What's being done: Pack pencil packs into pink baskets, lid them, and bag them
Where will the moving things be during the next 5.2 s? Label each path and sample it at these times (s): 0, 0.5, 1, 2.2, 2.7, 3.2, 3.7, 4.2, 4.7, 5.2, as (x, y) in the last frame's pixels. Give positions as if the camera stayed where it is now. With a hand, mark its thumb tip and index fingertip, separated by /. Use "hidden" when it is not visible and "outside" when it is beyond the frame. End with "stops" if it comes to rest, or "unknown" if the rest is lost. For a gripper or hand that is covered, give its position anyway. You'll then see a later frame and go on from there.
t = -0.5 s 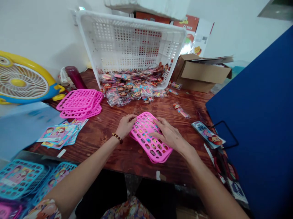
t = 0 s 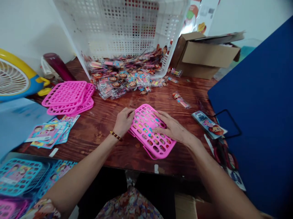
pink perforated basket lid: (151, 130) (151, 132) (139, 148) (147, 149) (146, 149) (145, 147) (143, 148) (142, 142) (144, 142) (141, 141)
pink basket of pencil packs: (150, 135) (154, 138) (150, 152) (169, 153) (168, 153) (167, 152) (166, 154) (166, 153) (162, 153) (160, 152)
left hand: (134, 112)/(137, 112) (139, 118)/(140, 118) (144, 136)/(146, 123) (149, 141)/(150, 124) (150, 141)/(149, 123) (150, 140)/(149, 123) (150, 138)/(148, 122) (149, 141)/(154, 126) (150, 141)/(155, 127) (149, 140)/(153, 127)
right hand: (153, 130)/(152, 112) (152, 132)/(152, 113) (144, 151)/(151, 129) (161, 138)/(159, 140) (157, 140)/(162, 134) (157, 139)/(158, 130) (155, 136)/(152, 120) (153, 128)/(149, 117) (162, 163)/(155, 156) (162, 158)/(153, 154)

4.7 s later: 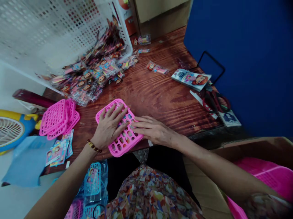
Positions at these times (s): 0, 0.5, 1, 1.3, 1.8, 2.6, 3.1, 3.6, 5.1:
pink perforated basket lid: (119, 127) (117, 127) (116, 120) (115, 119) (112, 117) (110, 113) (109, 114) (98, 135) (104, 134)
pink basket of pencil packs: (120, 130) (118, 130) (117, 123) (117, 123) (114, 122) (112, 117) (110, 118) (102, 136) (109, 135)
left hand: (128, 124)/(128, 109) (126, 123)/(126, 110) (122, 111)/(117, 103) (122, 114)/(118, 104) (119, 130)/(117, 113) (99, 121)/(105, 113) (99, 121)/(104, 112) (111, 126)/(108, 116) (113, 127)/(114, 116)
right hand: (142, 137)/(132, 134) (142, 133)/(132, 133) (136, 133)/(128, 124) (130, 135)/(126, 132) (133, 127)/(125, 124) (129, 124)/(123, 119) (127, 124)/(121, 119) (98, 177)/(88, 174) (106, 110)/(113, 115)

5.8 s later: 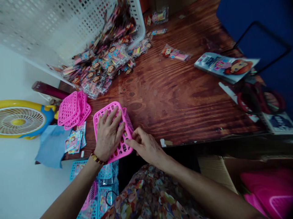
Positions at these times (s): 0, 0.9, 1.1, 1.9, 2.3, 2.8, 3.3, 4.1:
pink perforated basket lid: (113, 132) (112, 132) (112, 130) (111, 132) (108, 137) (110, 134) stops
left hand: (124, 125)/(125, 113) (125, 124)/(116, 110) (123, 121)/(115, 108) (107, 124)/(108, 113) (113, 128)/(112, 113) (115, 128)/(119, 113) (116, 127)/(120, 113) (118, 125)/(117, 113)
right hand: (127, 142)/(134, 142) (122, 115)/(125, 119) (120, 112)/(124, 116) (117, 114)/(111, 109) (123, 116)/(123, 116) (125, 114)/(121, 119) (114, 104)/(121, 109) (120, 139)/(126, 141)

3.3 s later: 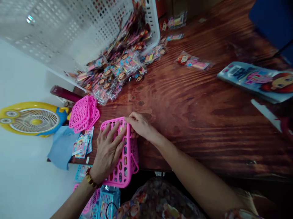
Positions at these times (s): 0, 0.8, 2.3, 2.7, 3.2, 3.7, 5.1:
pink perforated basket lid: (114, 151) (115, 149) (131, 129) (135, 128) (132, 126) (134, 124) hidden
pink basket of pencil packs: (122, 152) (118, 151) (132, 134) (136, 134) (134, 131) (136, 130) hidden
left hand: (122, 142)/(127, 128) (124, 140)/(124, 126) (111, 121)/(113, 111) (114, 122)/(115, 112) (103, 123)/(107, 115) (104, 124)/(110, 116) (65, 153)/(63, 151)
right hand: (122, 116)/(128, 122) (125, 159)/(132, 161) (124, 144)/(119, 123) (117, 139)/(118, 118) stops

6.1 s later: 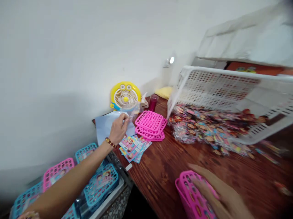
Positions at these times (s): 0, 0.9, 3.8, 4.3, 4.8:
pink perforated basket lid: (201, 196) outside stops
pink basket of pencil packs: (195, 200) outside stops
clear plastic bag: (128, 116) (177, 144) (203, 148) (212, 146) (193, 150)
left hand: (129, 119)/(129, 122) (191, 158)/(193, 151) (173, 143)/(188, 132) (193, 155)/(220, 147) (177, 147)/(182, 136)
right hand: (188, 173)/(179, 165) (189, 149)/(193, 155) unknown

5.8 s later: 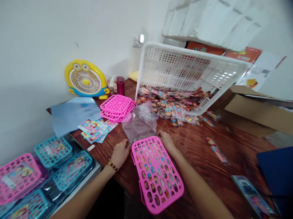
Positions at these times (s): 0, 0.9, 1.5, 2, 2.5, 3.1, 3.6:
pink perforated basket lid: (157, 172) (161, 181) (166, 182) (168, 185) (172, 185) (174, 184) (175, 185)
pink basket of pencil packs: (155, 175) (162, 183) (167, 184) (168, 187) (173, 188) (176, 186) (177, 187)
clear plastic bag: (140, 123) (154, 131) (155, 135) (159, 136) (163, 136) (167, 137) (168, 137)
left hand: (130, 144)/(130, 146) (145, 149)/(140, 150) (149, 158)/(146, 156) (146, 152)/(146, 147) (154, 145)/(154, 147) (155, 150)/(158, 147) (157, 149)/(159, 146)
right hand: (157, 137)/(158, 138) (166, 154)/(168, 156) (174, 157)/(171, 161) (177, 165)/(176, 163) (180, 157)/(178, 160) (186, 161)/(183, 163) (185, 157)/(183, 159)

